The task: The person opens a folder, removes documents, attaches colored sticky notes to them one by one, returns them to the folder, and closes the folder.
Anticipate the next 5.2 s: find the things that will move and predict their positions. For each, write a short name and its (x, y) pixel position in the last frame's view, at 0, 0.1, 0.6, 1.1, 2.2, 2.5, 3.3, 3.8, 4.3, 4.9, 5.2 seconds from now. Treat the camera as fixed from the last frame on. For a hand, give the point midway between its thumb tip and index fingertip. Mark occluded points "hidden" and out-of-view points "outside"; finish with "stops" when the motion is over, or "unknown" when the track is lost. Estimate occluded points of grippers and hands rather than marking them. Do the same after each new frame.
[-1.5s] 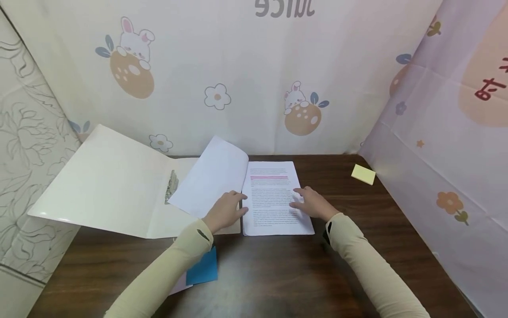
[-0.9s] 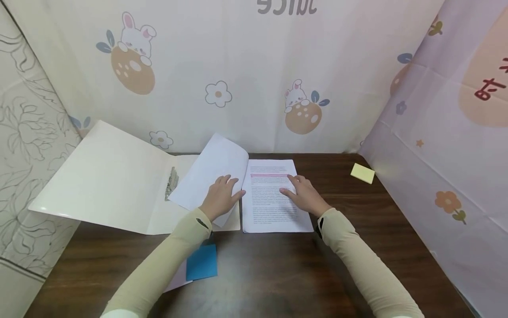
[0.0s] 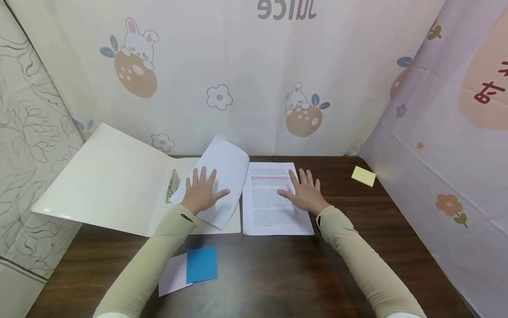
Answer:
yellow sticky note pad: (364, 176) (364, 176) (364, 176) (364, 176) (364, 176) (364, 176) (363, 174) (364, 179) (349, 184) (351, 187) (349, 190)

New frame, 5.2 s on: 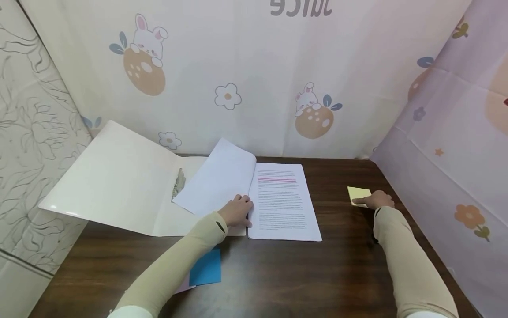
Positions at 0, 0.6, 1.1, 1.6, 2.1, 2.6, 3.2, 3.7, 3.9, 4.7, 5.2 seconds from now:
yellow sticky note pad: (360, 196) (347, 194) (336, 188) (322, 187) (313, 186) (302, 188) (289, 194) (279, 200) (276, 199) (273, 205) (271, 210)
left hand: (260, 218) (260, 217) (260, 217) (260, 218) (262, 218) (271, 213) (277, 195) (275, 193) (275, 193) (278, 199) (277, 201)
right hand: (375, 201) (362, 199) (351, 188) (337, 187) (329, 185) (318, 186) (306, 192) (295, 198) (293, 197) (281, 205) (275, 212)

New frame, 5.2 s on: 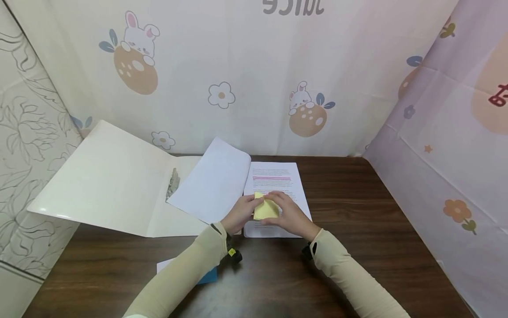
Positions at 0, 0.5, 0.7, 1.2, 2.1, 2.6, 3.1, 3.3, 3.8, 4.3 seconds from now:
yellow sticky note pad: (266, 208) (268, 215) (268, 215) (252, 217) (237, 243) (234, 263) (225, 266) stops
single yellow sticky note: (268, 206) (271, 202) (271, 200) (281, 196) (297, 188) (296, 188) (292, 188) (291, 188) (286, 190) (282, 193)
left hand: (272, 199) (275, 200) (278, 207) (259, 214) (249, 233) (240, 255) (231, 256) (233, 253) (251, 226) (259, 208)
right hand: (270, 210) (279, 204) (278, 202) unknown

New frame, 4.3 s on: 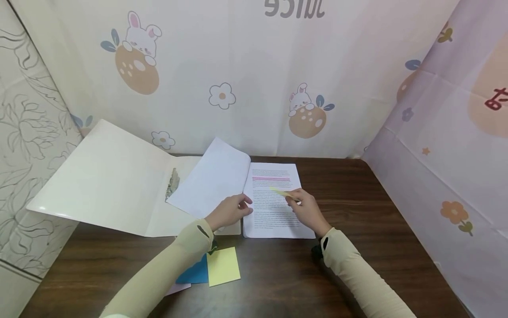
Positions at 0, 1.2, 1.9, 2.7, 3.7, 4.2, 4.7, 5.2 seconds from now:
single yellow sticky note: (282, 193) (278, 201) stops
left hand: (259, 208) (279, 198) (276, 201) (279, 205) stops
right hand: (293, 198) (287, 202) (286, 201) (282, 208) (282, 205) (282, 203) (284, 202) (289, 206)

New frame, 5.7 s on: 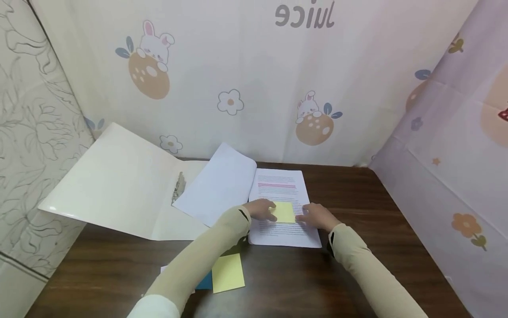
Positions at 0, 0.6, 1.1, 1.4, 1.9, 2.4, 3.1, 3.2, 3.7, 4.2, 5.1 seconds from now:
left hand: (283, 214) (264, 208) (239, 196) (220, 187) (207, 182) (204, 183) (211, 181) (215, 181) (242, 185) (255, 201) (257, 207)
right hand: (307, 215) (315, 221) (315, 220) (315, 219) (315, 220) (315, 219) (314, 219) (315, 219) (315, 219) (319, 214) (314, 215)

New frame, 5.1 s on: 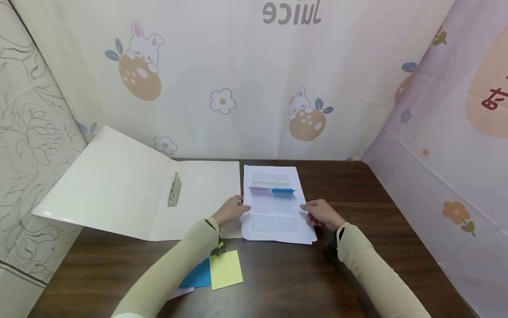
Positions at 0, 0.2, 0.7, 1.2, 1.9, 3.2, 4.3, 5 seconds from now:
stapled printed document: (276, 204) (276, 206) (275, 204) (274, 200) (279, 202) (282, 205) (285, 204) (290, 199)
left hand: (253, 204) (253, 205) (254, 206) (252, 203) (256, 205) (196, 176) (179, 195) (188, 195)
right hand: (310, 210) (311, 209) (311, 209) (311, 209) (312, 206) (314, 207) (315, 206) (320, 201)

